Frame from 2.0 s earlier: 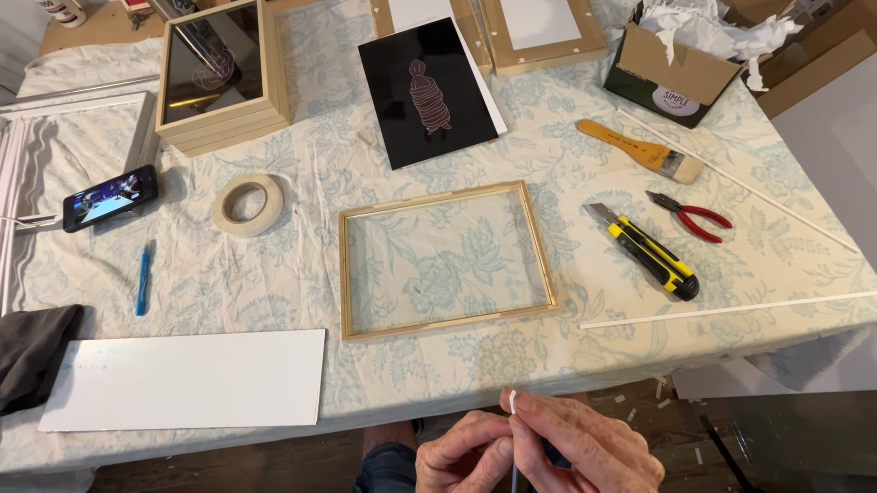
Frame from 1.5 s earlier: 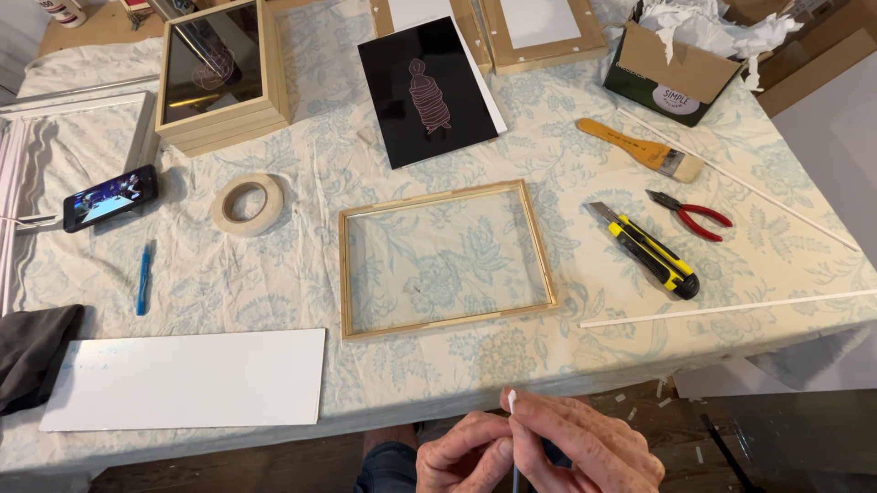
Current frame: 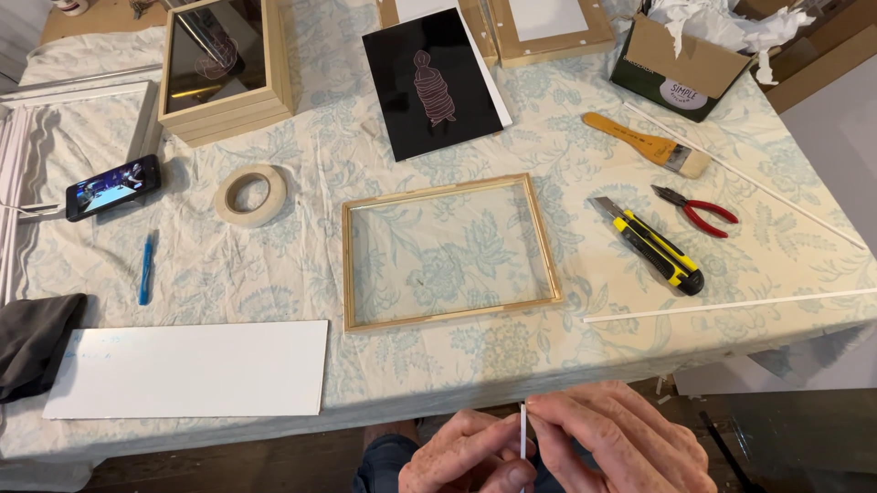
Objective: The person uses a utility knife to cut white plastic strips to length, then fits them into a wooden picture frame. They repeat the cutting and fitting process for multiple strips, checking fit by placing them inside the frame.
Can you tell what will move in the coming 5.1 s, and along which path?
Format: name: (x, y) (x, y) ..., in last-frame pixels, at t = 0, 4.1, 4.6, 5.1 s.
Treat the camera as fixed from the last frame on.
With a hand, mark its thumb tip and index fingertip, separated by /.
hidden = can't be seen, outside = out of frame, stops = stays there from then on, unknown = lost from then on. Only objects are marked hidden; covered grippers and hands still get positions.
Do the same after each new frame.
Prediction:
right hand: (540, 396)/(535, 398) (876, 300)/(872, 310) (804, 480)/(783, 468) (803, 451)/(797, 419)

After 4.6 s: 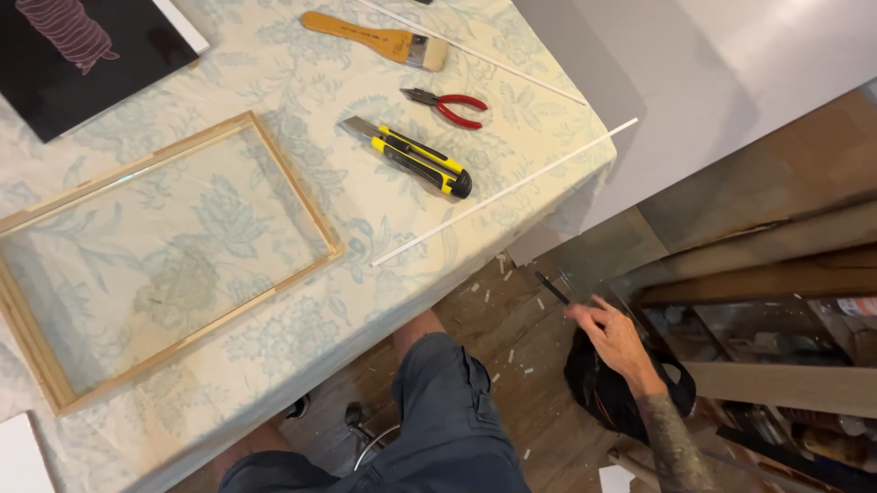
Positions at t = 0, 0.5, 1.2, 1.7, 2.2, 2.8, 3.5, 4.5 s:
thin white plastic strip: hidden hidden (101, 438) (216, 286) (196, 308) (185, 306) (182, 309) (176, 315)
right hand: (584, 313)/(571, 309) (566, 305)/(558, 279) (287, 332)/(261, 324) (363, 217)/(352, 206) (314, 234)/(304, 228) (328, 239)/(313, 235) (313, 254)/(302, 246) (309, 261)/(300, 251)

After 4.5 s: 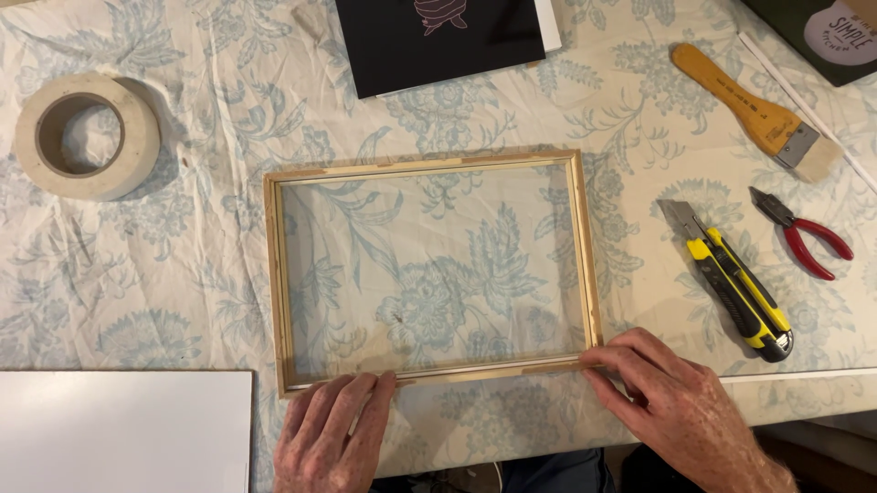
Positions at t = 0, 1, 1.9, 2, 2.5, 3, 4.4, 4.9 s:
thin white plastic strip: (438, 373) (442, 373) (437, 372) (435, 372) (435, 372) (437, 374) (442, 378) (450, 452)
left hand: (386, 391)/(390, 378) (382, 390)/(390, 377) (375, 385)/(386, 371) (373, 380)/(384, 369) (377, 382)/(384, 375) (376, 384)/(384, 379) (379, 394)/(380, 387) (345, 453)/(359, 445)
right hand: (588, 375)/(585, 359) (591, 377)/(592, 354) (591, 371)/(599, 368) (591, 372)/(599, 369) (589, 370)/(593, 357) (590, 372)/(595, 359) (584, 376)/(601, 361) (627, 432)/(632, 431)

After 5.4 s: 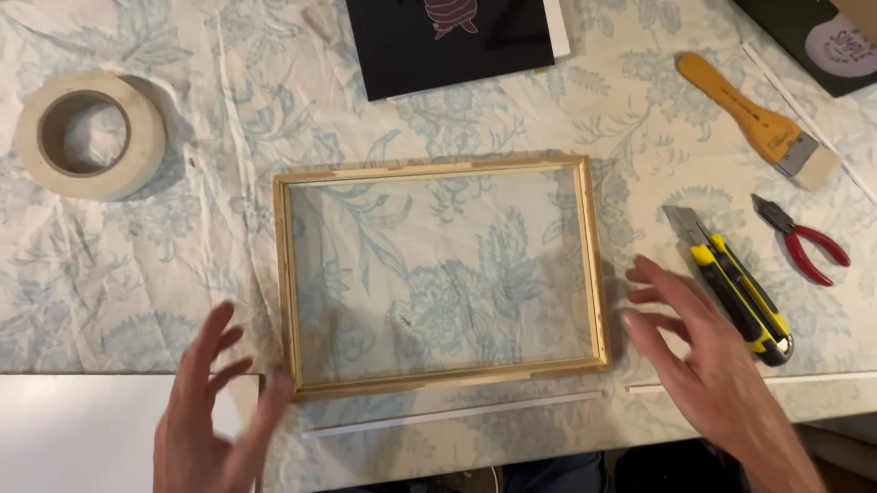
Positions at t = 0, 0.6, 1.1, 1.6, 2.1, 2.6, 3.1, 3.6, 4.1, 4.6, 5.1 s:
wooden picture frame with glass: (441, 275) (455, 252) (459, 262) (461, 268) (461, 267) (452, 258) (440, 271) (435, 256) (437, 239) (445, 238) (445, 282)
left hand: (289, 384)/(224, 306) (268, 319)/(250, 262) (284, 317)/(268, 262) (280, 305)/(273, 253) (270, 307)/(267, 257) (267, 312)/(255, 263) (275, 307)/(272, 261) (262, 319)/(248, 266) (267, 329)/(207, 267) (277, 323)/(220, 261) (281, 333)/(253, 263)
right hand: (629, 323)/(628, 268) (626, 281)/(630, 236) (618, 276)/(618, 232) (623, 272)/(615, 227) (627, 271)/(625, 227) (629, 267)/(628, 224) (611, 262)/(593, 228) (614, 268)/(609, 224) (635, 263)/(653, 213) (626, 258)/(641, 204) (621, 271)/(617, 231)

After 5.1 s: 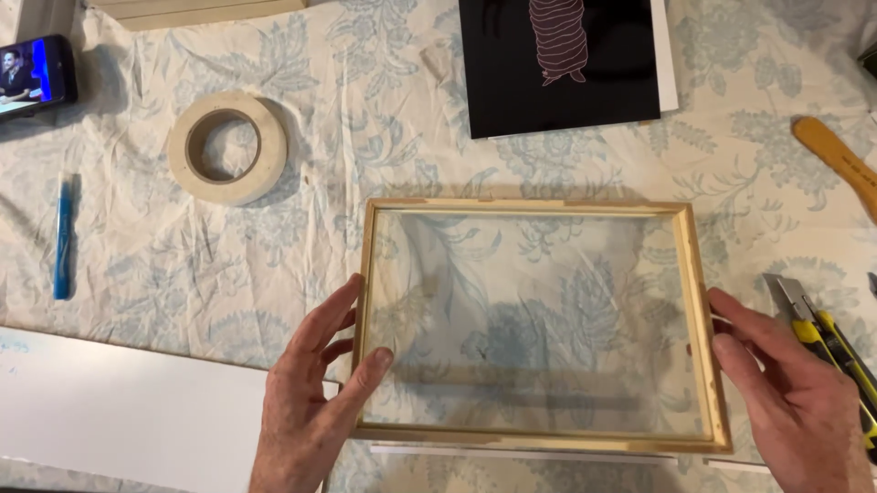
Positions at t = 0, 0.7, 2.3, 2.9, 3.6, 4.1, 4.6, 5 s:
wooden picture frame with glass: (536, 323) (526, 313) (522, 300) stops
yellow and black utility knife: (830, 356) (830, 356) (830, 356) (830, 356) (641, 434) outside outside outside
left hand: (381, 352)/(360, 281) (393, 343)/(367, 280) (383, 439)/(376, 401) outside outside outside stops
right hand: (723, 338)/(720, 294) (713, 337)/(699, 298) (679, 451)/(674, 423) (786, 449)/(824, 415) (590, 492)/(589, 410) outside/(354, 468) outside/(346, 473) outside/(341, 476)

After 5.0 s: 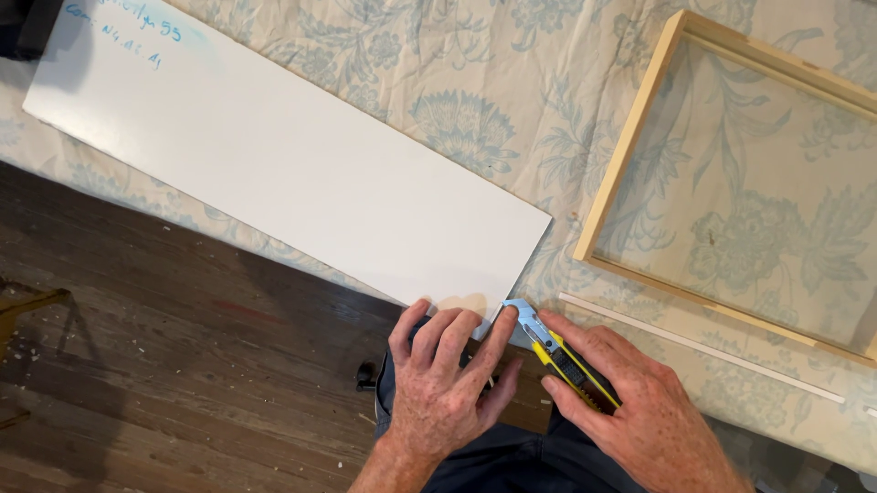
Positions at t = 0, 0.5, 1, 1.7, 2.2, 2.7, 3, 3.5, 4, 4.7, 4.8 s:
yellow and black utility knife: (566, 359) (565, 361) (567, 360) (563, 360) (573, 365) (787, 415) (754, 396) (737, 384) stops
small piece of white tape: hidden (499, 311) (493, 303) (493, 299) (496, 302) (676, 345) (644, 330) (630, 323) (626, 320) hidden hidden
left hand: (517, 352)/(513, 312) (517, 353)/(511, 312) (516, 355)/(500, 303) (523, 359)/(496, 307) (522, 361)/(506, 314) (588, 399)/(593, 373) (631, 386)/(638, 351) (633, 383)/(633, 337) (632, 380)/(638, 333) (631, 380)/(645, 331) (631, 379)/(647, 329)
right hand: (550, 386)/(539, 314) (548, 385)/(537, 315) (549, 386)/(535, 316) (545, 388)/(532, 319) (553, 388)/(544, 320) (745, 431)/(750, 372) (719, 407)/(725, 351) (704, 396)/(711, 343) stops

